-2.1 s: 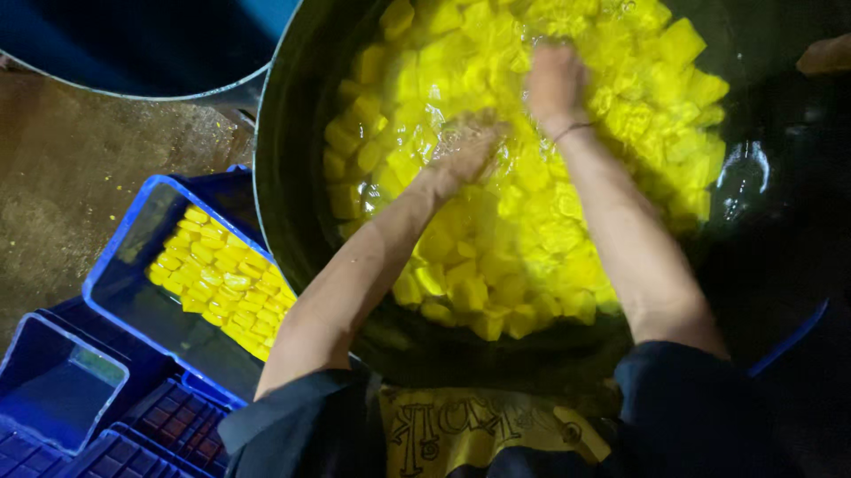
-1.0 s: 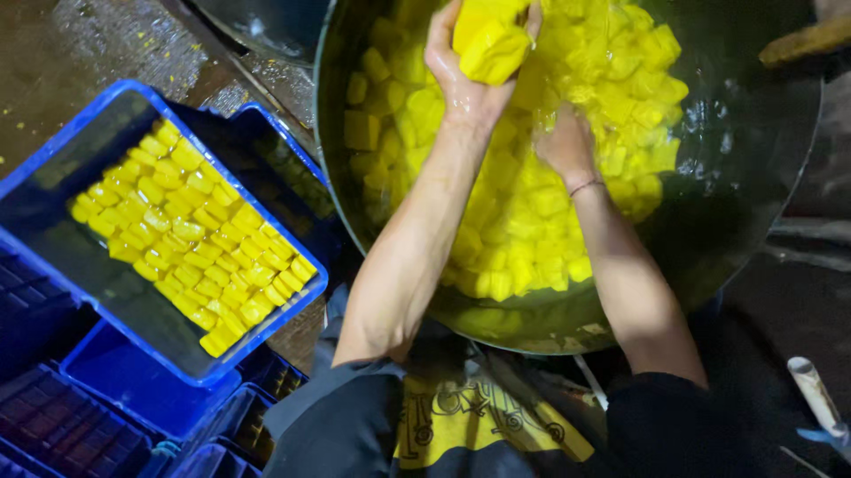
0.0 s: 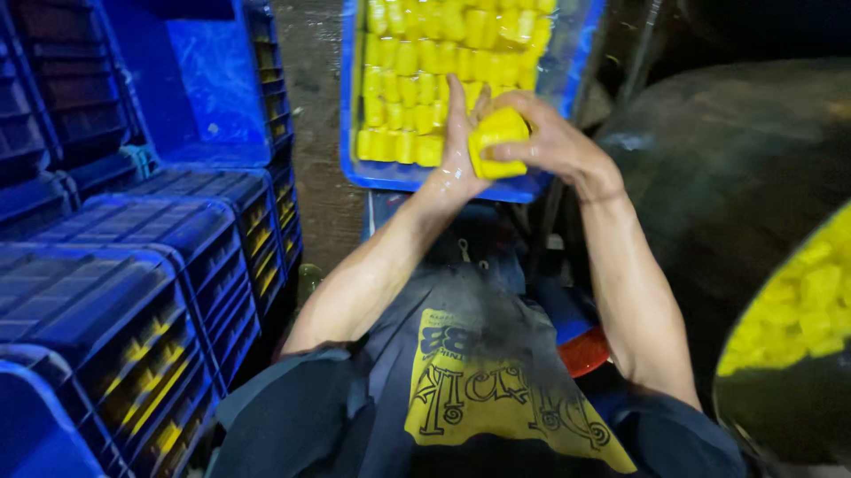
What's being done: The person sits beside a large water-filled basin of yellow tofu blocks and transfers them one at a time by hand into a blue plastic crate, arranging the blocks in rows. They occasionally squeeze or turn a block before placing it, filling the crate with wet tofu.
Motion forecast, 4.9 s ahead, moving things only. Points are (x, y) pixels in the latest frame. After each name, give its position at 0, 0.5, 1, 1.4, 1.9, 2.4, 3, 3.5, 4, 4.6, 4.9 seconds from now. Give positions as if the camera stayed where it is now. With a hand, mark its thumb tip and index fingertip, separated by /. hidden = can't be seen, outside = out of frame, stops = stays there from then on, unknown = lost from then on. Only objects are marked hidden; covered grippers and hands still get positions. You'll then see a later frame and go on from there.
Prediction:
stack of yellow tofu blocks: hidden hidden hidden hidden (675, 256) (698, 209) (823, 186) outside outside (589, 152) hidden
yellow tofu block: hidden hidden hidden hidden hidden hidden hidden hidden (793, 230) (589, 155) hidden
left hand: (446, 77)/(506, 78) (406, 57)/(408, 65) (732, 116)/(753, 59) (631, 273)/(630, 273) (688, 258)/(693, 250) (688, 208)/(708, 203) (825, 209)/(850, 185) outside outside (567, 70)/(621, 77) (434, 3)/(465, 22)
right hand: (486, 154)/(482, 110) (363, 101)/(396, 74) (775, 347)/(814, 315) (659, 282)/(658, 274) (803, 236)/(810, 239) outside outside outside (786, 223)/(796, 199) (578, 164)/(606, 96) (477, 56)/(524, 34)

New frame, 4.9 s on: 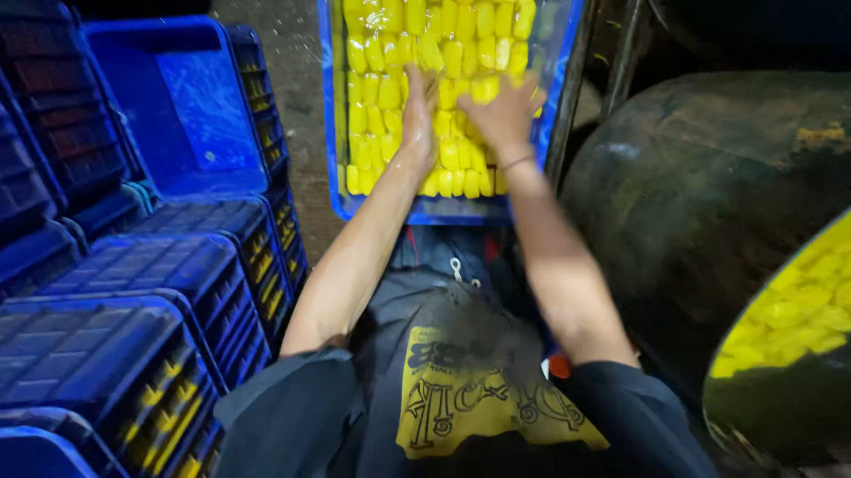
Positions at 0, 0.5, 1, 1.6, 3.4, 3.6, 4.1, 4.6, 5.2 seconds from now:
stack of yellow tofu blocks: hidden hidden hidden hidden outside (778, 99) (496, 168) hidden hidden
yellow tofu block: hidden hidden hidden hidden (791, 254) (798, 262) (497, 174) hidden hidden
left hand: (403, 46)/(438, 53) (495, 66)/(462, 49) (680, 264)/(669, 258) (765, 221)/(771, 210) outside (766, 61)/(801, 51) (453, 111)/(494, 108) (368, 53)/(364, 39) (769, 198)/(796, 169)
right hand: (450, 92)/(494, 67) (565, 194)/(565, 157) (689, 280)/(724, 255) outside (784, 248)/(801, 226) (790, 286)/(822, 244) (491, 172)/(480, 130) (354, 113)/(374, 92) (791, 349)/(809, 332)

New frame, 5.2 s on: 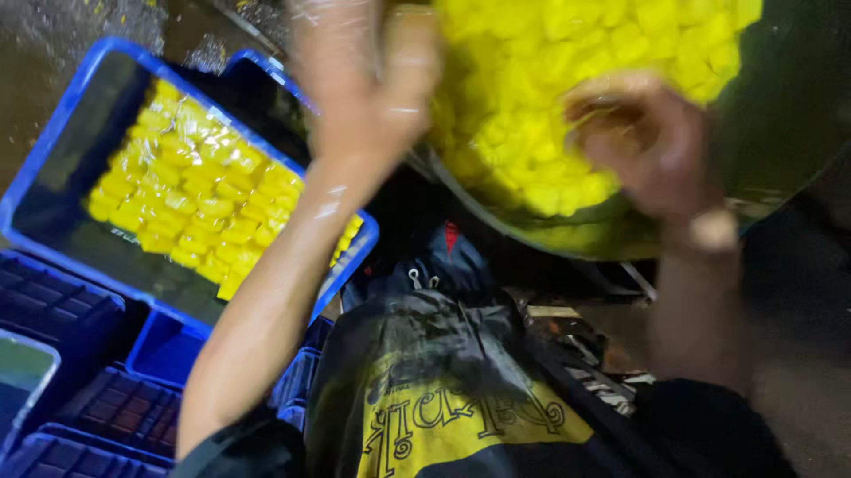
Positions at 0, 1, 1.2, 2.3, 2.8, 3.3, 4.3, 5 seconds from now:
stack of yellow tofu blocks: hidden hidden hidden hidden (281, 48) (290, 218) hidden hidden
yellow tofu block: hidden hidden hidden hidden (494, 77) (293, 220) hidden hidden
left hand: (411, 70)/(385, 40) (537, 59)/(531, 31) (549, 36)/outside unknown
right hand: (571, 142)/(570, 111) outside outside (558, 59)/(570, 12) (500, 106)/(489, 63) (257, 258)/(232, 220) (308, 251)/(278, 210) (576, 113)/(561, 103)

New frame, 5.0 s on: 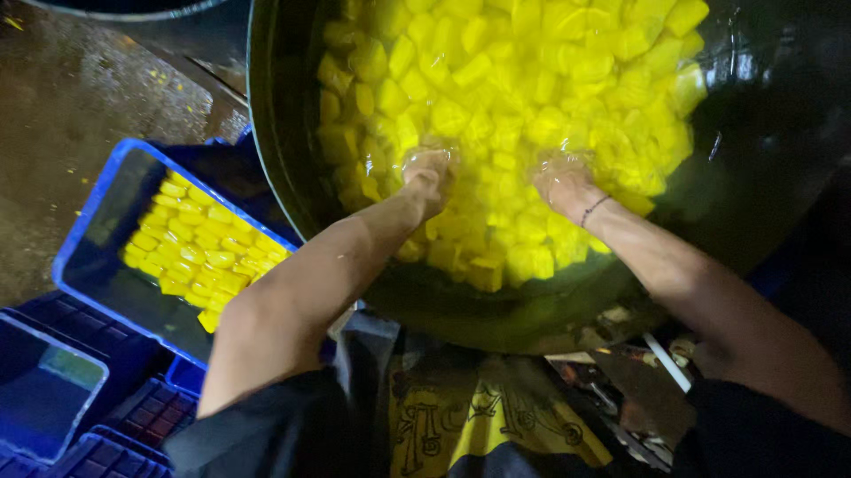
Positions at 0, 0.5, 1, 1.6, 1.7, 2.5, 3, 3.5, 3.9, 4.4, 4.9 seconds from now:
stack of yellow tofu blocks: hidden hidden (471, 58) (496, 30) (466, 28) (230, 139) (275, 252) hidden hidden hidden hidden
yellow tofu block: hidden hidden hidden hidden hidden (322, 171) (278, 253) hidden hidden hidden hidden
left hand: (444, 176)/(451, 155) (478, 91)/(481, 68) (476, 73)/(480, 34) outside outside (199, 147)/(180, 104) (242, 230)/(265, 195) (310, 263)/(285, 243) (294, 248)/(252, 234) (433, 121)/(434, 102) (447, 78)/(443, 69)
right hand: (549, 181)/(536, 169) (526, 18)/(555, 1) outside (481, 7)/outside outside (316, 191)/(302, 143) (237, 288)/(220, 253) (195, 289)/(206, 240) (216, 298)/(202, 265) (484, 130)/(491, 92) (479, 7)/(489, 4)

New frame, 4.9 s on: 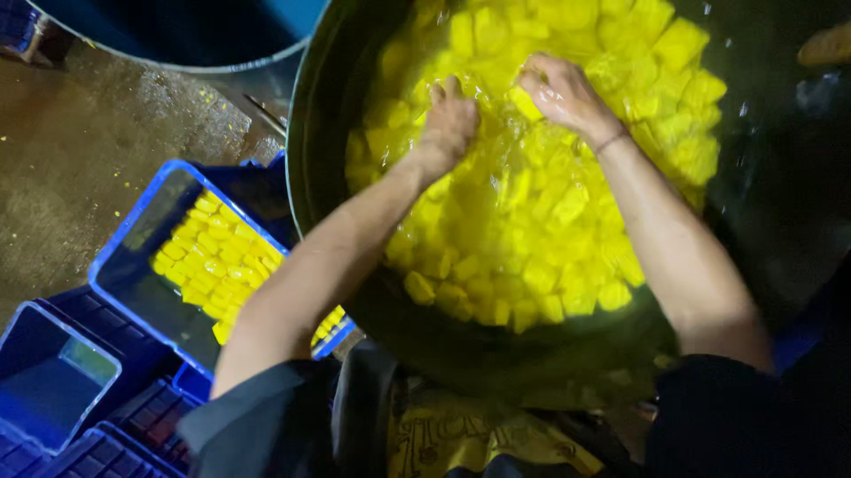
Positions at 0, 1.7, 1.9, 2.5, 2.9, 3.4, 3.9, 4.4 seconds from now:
stack of yellow tofu blocks: hidden hidden (219, 168) (230, 275) hidden hidden hidden hidden
yellow tofu block: hidden hidden (399, 139) (232, 275) hidden hidden hidden hidden
right hand: (499, 78)/(509, 74) (438, 137)/(440, 116) (383, 159)/(383, 132) (187, 312)/(181, 284) (157, 335)/(173, 285) (194, 329)/(184, 294) (526, 196)/(523, 166) (533, 100)/(536, 107)

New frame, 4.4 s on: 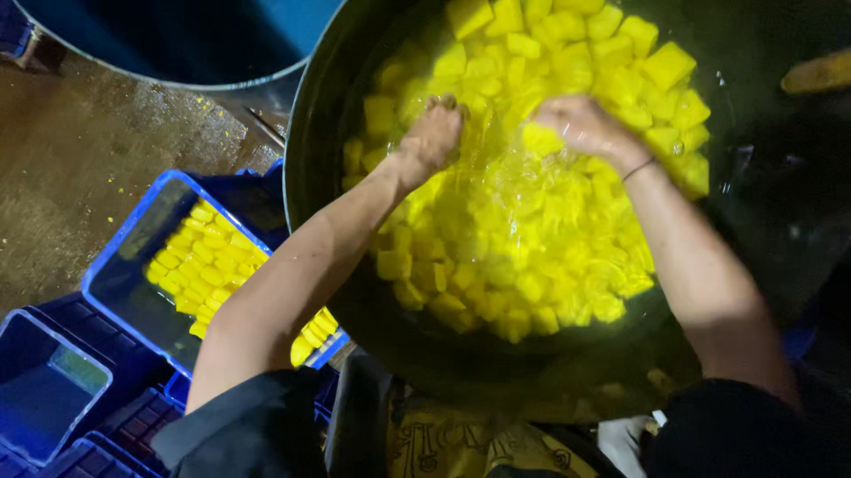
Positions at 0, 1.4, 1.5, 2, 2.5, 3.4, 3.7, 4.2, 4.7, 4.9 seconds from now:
stack of yellow tofu blocks: hidden (477, 99) (446, 77) (260, 161) (284, 278) hidden hidden hidden hidden hidden
yellow tofu block: hidden hidden hidden (401, 146) (293, 293) hidden hidden hidden hidden hidden
left hand: (456, 137)/(463, 119) (445, 75)/(463, 56) (409, 60)/(422, 40) (204, 147)/(223, 125) (253, 240)/(270, 214) (285, 278)/(251, 263) (267, 224)/(233, 211) (471, 187)/(478, 174) (471, 143)/(475, 136) (472, 125)/(472, 117)
right hand: (527, 117)/(529, 123) (481, 56)/(476, 41) (452, 48)/(448, 43) (391, 153)/(384, 125) (279, 313)/(239, 251) (189, 282)/(206, 250) (254, 355)/(245, 322) (520, 194)/(524, 167) (512, 82)/(531, 66) (472, 40)/outside

